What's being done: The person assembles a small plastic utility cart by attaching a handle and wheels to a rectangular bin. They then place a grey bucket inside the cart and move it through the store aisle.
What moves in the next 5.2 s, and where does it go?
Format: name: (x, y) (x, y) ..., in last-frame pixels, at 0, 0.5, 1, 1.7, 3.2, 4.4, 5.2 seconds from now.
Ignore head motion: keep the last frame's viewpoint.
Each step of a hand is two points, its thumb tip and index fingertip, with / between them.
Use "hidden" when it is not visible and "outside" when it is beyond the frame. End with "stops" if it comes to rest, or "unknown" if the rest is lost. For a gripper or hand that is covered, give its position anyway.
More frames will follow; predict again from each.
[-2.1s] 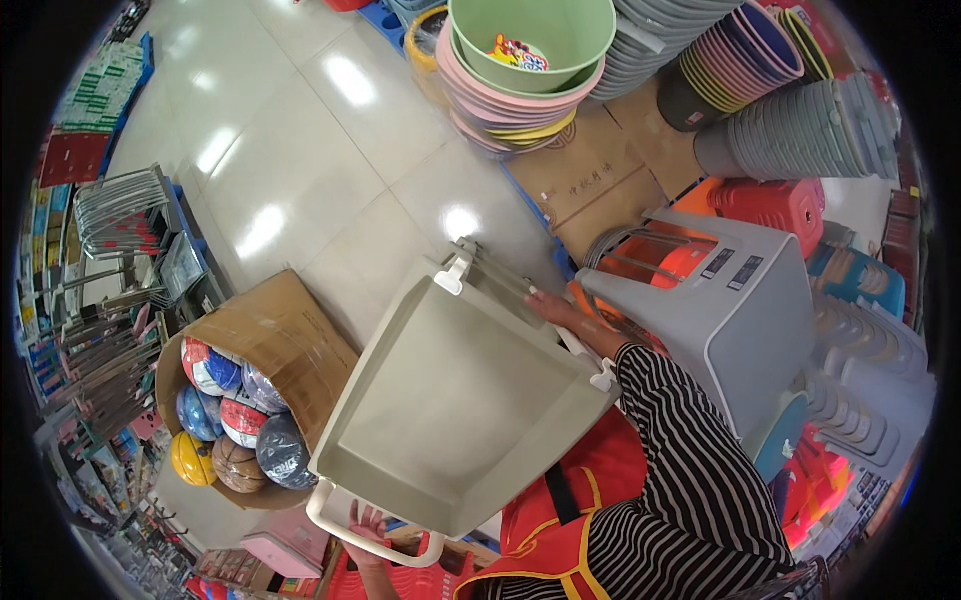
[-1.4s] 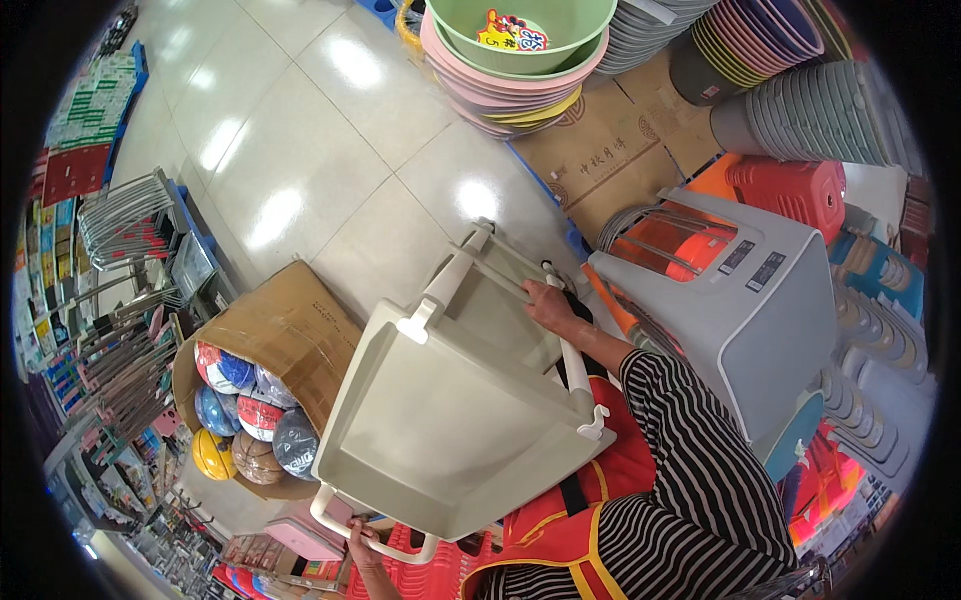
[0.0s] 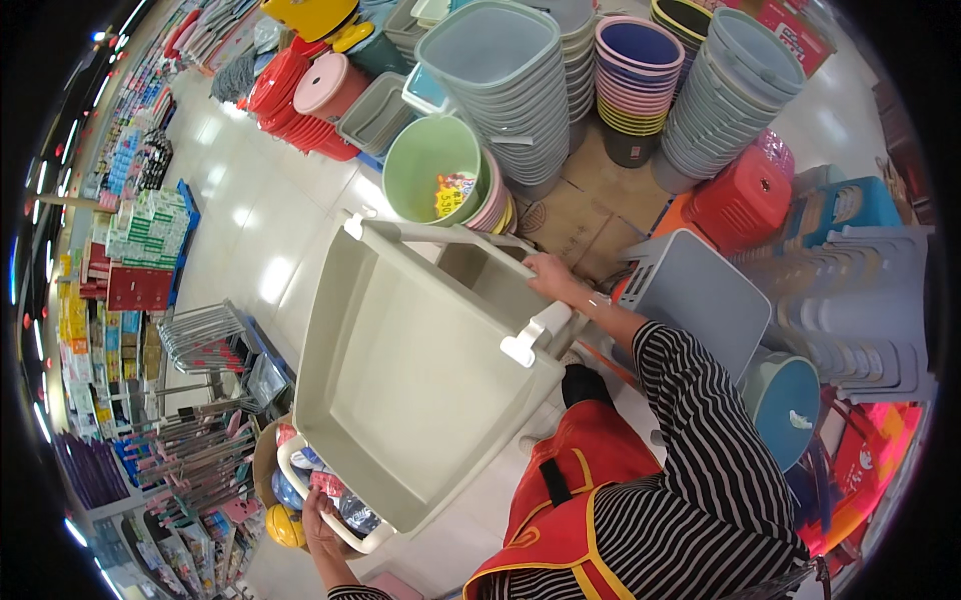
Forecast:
beige plastic utility cart with white handle: (420, 367) (460, 292) (467, 271) (543, 241) (541, 238) (543, 262) (581, 252)
left hand: (314, 487)/(315, 495) (302, 420)/(302, 431) (293, 419)/(300, 427) (369, 398)/(376, 411) (382, 369)/(385, 386) (382, 391)/(389, 406) (441, 377)/(438, 384)
right hand: (529, 281)/(525, 267) (565, 218)/(565, 212) (579, 176)/(574, 173) (668, 198)/(669, 197) (755, 261)/(754, 264) (727, 283)/(718, 292) (729, 157)/(713, 164)

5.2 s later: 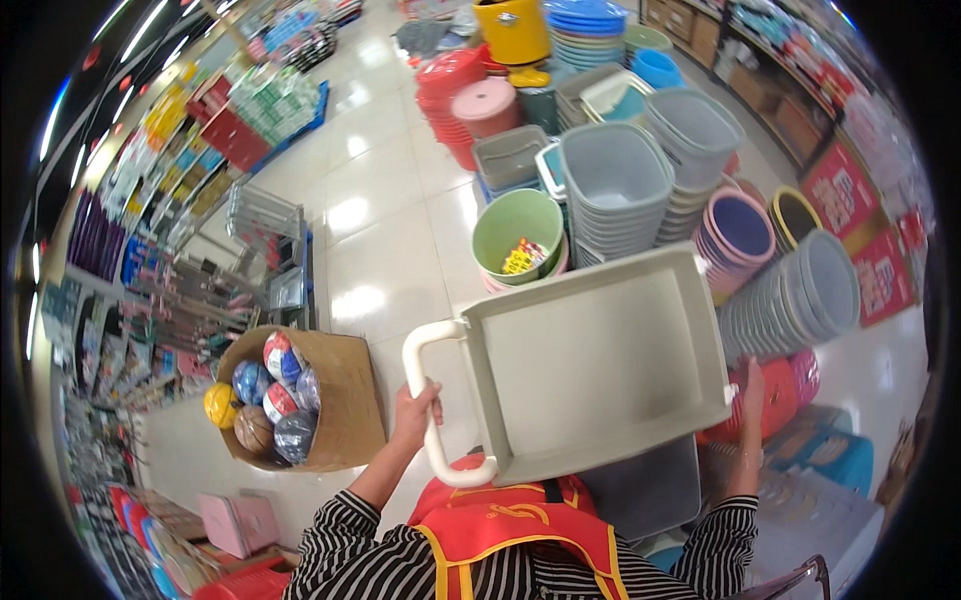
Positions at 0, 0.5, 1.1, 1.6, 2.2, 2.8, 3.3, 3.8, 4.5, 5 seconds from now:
beige plastic utility cart with white handle: (589, 367) (625, 371) (567, 360) (552, 338) (589, 357) (624, 390) (641, 368) (650, 367) (628, 355) (631, 317)
left hand: (438, 385)/(432, 389) (491, 393)/(494, 393) (500, 428)/(518, 427) (463, 427)/(482, 432) (522, 322)/(527, 351) (524, 354)/(523, 355) (528, 349)/(532, 352) (552, 329)/(554, 331) (535, 320)/(536, 330) (455, 317)/(458, 320)
right hand: (751, 364)/(737, 362) (730, 345)/(750, 332) (490, 351)/(515, 335) (489, 329)/(525, 311) (494, 323)/(524, 323) (575, 483)/(595, 499) (608, 463)/(624, 458) (621, 441)/(636, 437) (604, 427)/(620, 430) (608, 404)/(617, 412)

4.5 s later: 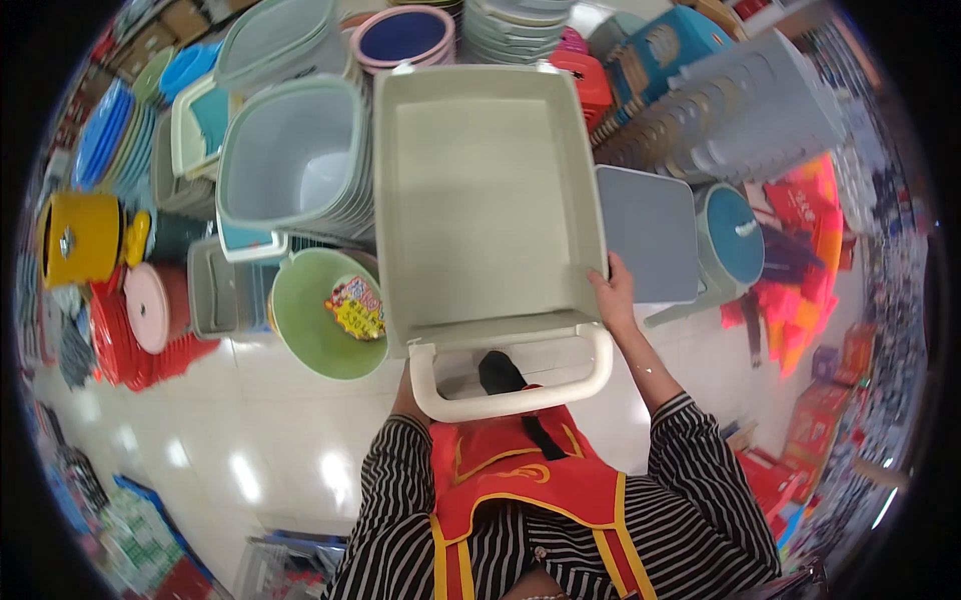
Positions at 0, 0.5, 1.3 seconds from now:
beige plastic utility cart with white handle: (488, 217) (457, 204) (466, 199)
left hand: (422, 317)/(431, 317) (407, 412)/(407, 406) (433, 475)/(429, 468)
right hand: (593, 270)/(597, 253) (571, 261)/(574, 251) (587, 359)/(584, 361)

